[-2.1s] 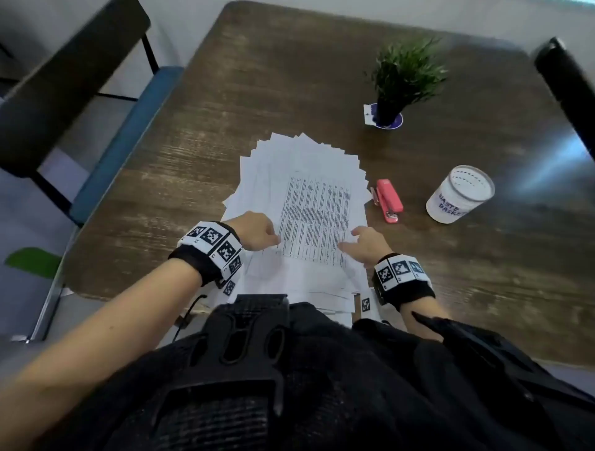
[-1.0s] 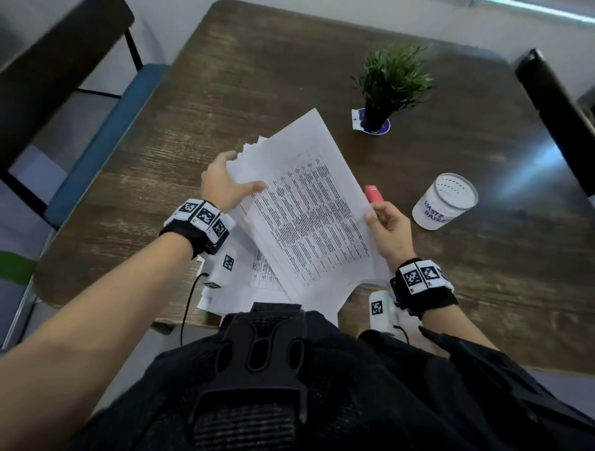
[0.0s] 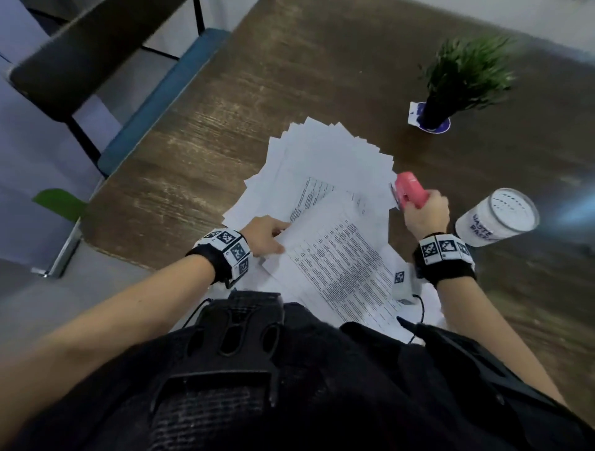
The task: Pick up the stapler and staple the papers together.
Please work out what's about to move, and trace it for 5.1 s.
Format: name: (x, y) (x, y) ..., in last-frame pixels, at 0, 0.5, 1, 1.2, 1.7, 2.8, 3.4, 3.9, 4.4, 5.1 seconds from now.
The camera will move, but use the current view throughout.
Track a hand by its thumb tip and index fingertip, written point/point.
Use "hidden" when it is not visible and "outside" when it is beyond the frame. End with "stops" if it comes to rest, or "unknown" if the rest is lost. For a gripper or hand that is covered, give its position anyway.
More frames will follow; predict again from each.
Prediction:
red stapler: (412, 192) (353, 257) (344, 257) (343, 254) (343, 251) (348, 215) (352, 196) (360, 219) (365, 226) (365, 226)
set of printed sheets: (344, 270) (383, 291) (374, 237) stops
left hand: (282, 252)/(289, 226) (322, 259)/(326, 230) (328, 268)/(319, 253) (327, 271)/(318, 258) (328, 269)/(322, 248) (333, 222)/(321, 211) (335, 225)/(322, 216) (329, 218)/(318, 208) (320, 214)/(307, 202) (320, 214)/(308, 203)
right hand: (410, 202)/(421, 197) (351, 266)/(364, 259) (337, 258)/(353, 255) (335, 258)/(350, 253) (336, 254)/(350, 256) (344, 218)/(358, 220) (346, 198)/(359, 205) (355, 215)/(367, 223) (359, 173)/(358, 170) (363, 172)/(358, 178)

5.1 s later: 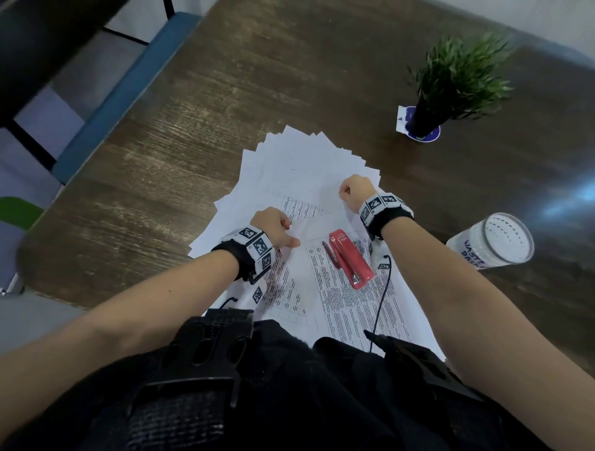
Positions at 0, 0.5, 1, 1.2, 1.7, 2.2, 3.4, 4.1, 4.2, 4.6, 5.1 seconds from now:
red stapler: (350, 259) (350, 259) (350, 259) (350, 259) (359, 243) (323, 235) (320, 207) (337, 233) (341, 231) (334, 235) (333, 243)
set of printed sheets: (355, 293) (355, 293) (355, 293) (348, 306) (328, 301) (320, 298) stops
left hand: (300, 241)/(288, 227) (300, 240)/(289, 223) (296, 256)/(287, 246) (305, 241)/(304, 223) (313, 251)/(303, 216) (304, 258)/(303, 221) (307, 253)/(300, 220) (301, 247)/(303, 213) (301, 235)/(298, 208) (324, 240)/(313, 217) (323, 250)/(322, 242)
right hand: (348, 191)/(343, 197) (497, 214)/(490, 208) (489, 230)/(484, 226) (383, 227)/(391, 230) (361, 244)/(372, 241) (318, 236)/(335, 232) (317, 207)/(333, 208) (331, 232)/(349, 231) (340, 231)/(354, 230) (332, 234)/(339, 228) (329, 246)/(333, 234)

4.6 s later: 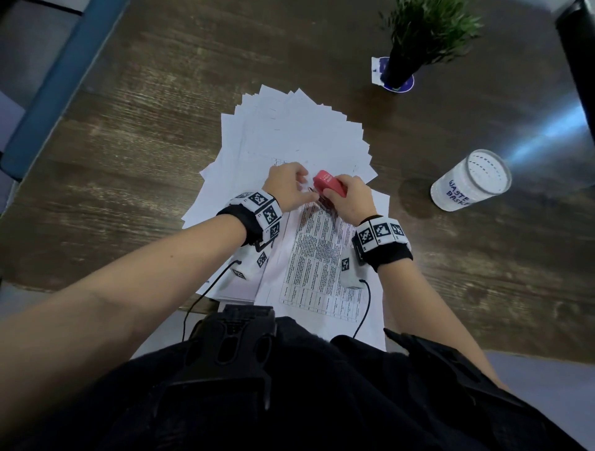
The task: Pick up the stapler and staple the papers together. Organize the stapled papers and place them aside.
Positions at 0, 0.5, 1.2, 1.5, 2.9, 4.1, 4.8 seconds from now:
red stapler: (330, 187) (336, 195) (527, 260) stops
set of printed sheets: (319, 253) (319, 253) (319, 253) (319, 253) (320, 252) (330, 254) (386, 126)
left hand: (319, 195)/(304, 175) (319, 206)/(316, 198) (448, 167)/(451, 168) (505, 157)/(508, 159) (308, 221)/(271, 188) (326, 240)/(289, 202) (405, 128)/(359, 94)
right hand: (326, 189)/(331, 183) (324, 200)/(327, 189) (408, 237)/(413, 234) (419, 242)/(420, 236) (386, 219)/(388, 203) (351, 250)/(354, 223) (423, 152)/(431, 136)

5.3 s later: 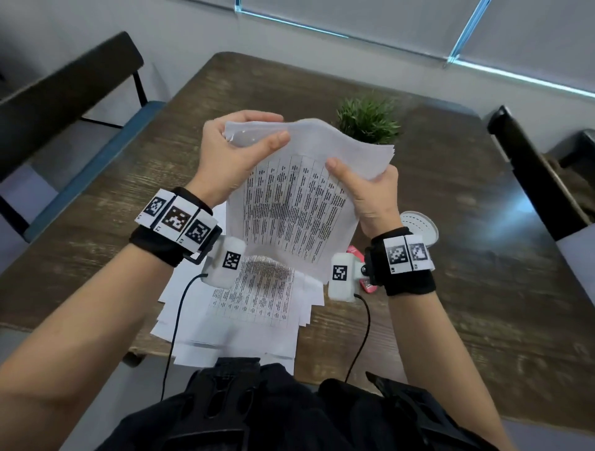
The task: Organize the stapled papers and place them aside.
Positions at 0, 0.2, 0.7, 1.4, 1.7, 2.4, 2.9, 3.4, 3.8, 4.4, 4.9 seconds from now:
set of printed sheets: (296, 200) (288, 198) (300, 195) (282, 193) (269, 206) (274, 193) (369, 230) (386, 251) (416, 259) (413, 270) (371, 249)
left hand: (285, 136)/(277, 124) (276, 134)/(268, 126) (290, 176)/(281, 176) (240, 186)/(229, 174) (237, 188)/(225, 177) (258, 181)/(248, 177) (347, 210)/(341, 197) (374, 219)/(369, 200) (414, 211)/(407, 199) (411, 228)/(401, 210) (349, 237)/(334, 229)
right hand: (330, 166)/(339, 154) (336, 142)/(353, 130) (335, 138)/(333, 141) (344, 205)/(353, 199) (339, 194)/(338, 201) (299, 178)/(301, 184) (398, 217)/(407, 225) (408, 243)/(417, 232) (449, 233)/(464, 225) (442, 258)/(458, 246) (409, 233)/(404, 231)

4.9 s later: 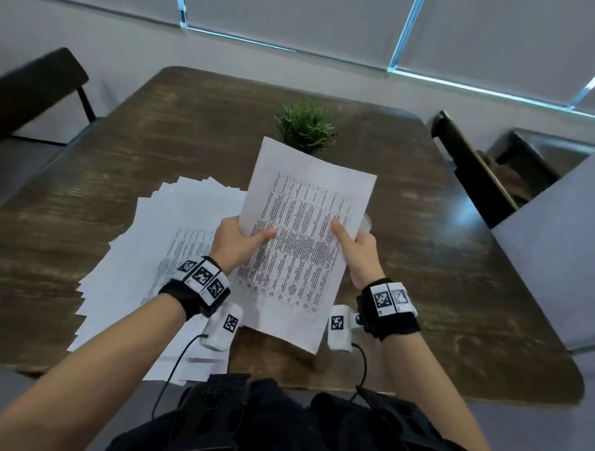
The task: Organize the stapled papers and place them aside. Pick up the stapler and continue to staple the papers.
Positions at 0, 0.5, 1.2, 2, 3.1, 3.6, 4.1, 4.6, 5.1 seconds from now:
red stapler: hidden (296, 257) (333, 166) (325, 172) (301, 270) stops
set of printed sheets: (300, 242) (229, 272) (263, 281) (270, 291) (214, 223) (163, 214) (73, 214) (75, 217) (68, 218)
left hand: (275, 230)/(263, 225) (211, 254)/(194, 250) (259, 259)/(238, 255) (264, 267)/(246, 260) (185, 205)/(179, 205) (109, 230)/(111, 230) (5, 227)/(2, 233) (62, 244)/(37, 228) (100, 241)/(109, 232)
right hand: (332, 223)/(330, 222) (292, 264)/(306, 260) (324, 150)/(322, 155) (321, 152)/(308, 177) (253, 236)/(252, 247) (231, 234)/(228, 239) (228, 258)/(236, 254) (217, 256)/(235, 253) (207, 257)/(254, 255)

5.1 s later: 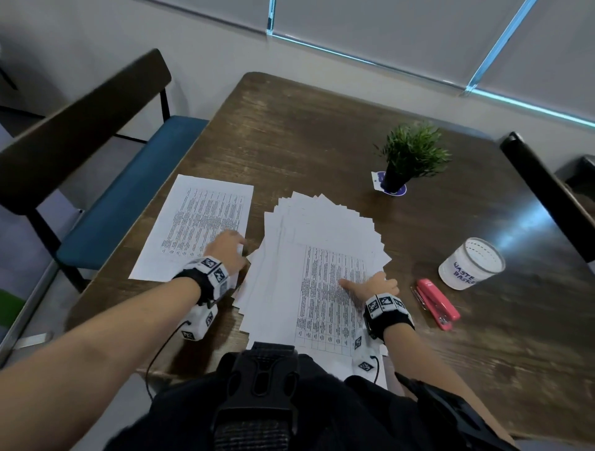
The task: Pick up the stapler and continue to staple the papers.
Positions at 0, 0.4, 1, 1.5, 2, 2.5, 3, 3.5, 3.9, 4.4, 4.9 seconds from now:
red stapler: (436, 303) (436, 303) (436, 303) (419, 295) (366, 260) (346, 266) (342, 256) (338, 246) (351, 267) (379, 273) (379, 273)
set of printed sheets: (327, 296) (326, 295) (331, 311) (333, 325) (329, 328) stops
left hand: (243, 256)/(247, 246) (284, 267)/(282, 258) (294, 273)/(286, 257) (298, 284)/(286, 278) (321, 294)/(320, 265) (324, 299)/(326, 262) (322, 298)/(324, 261) (322, 298)/(323, 259) (324, 296)/(324, 259) (312, 284)/(297, 253) (311, 284)/(291, 256)
right hand: (339, 279)/(379, 279) (356, 276)/(362, 271) (391, 277)/(394, 274) (419, 300)/(432, 291) (361, 263)/(371, 256) (341, 268)/(353, 269) (338, 259)/(346, 258) (333, 248)/(343, 251) (345, 268)/(358, 269) (327, 259)/(339, 258) (329, 268)/(331, 268)

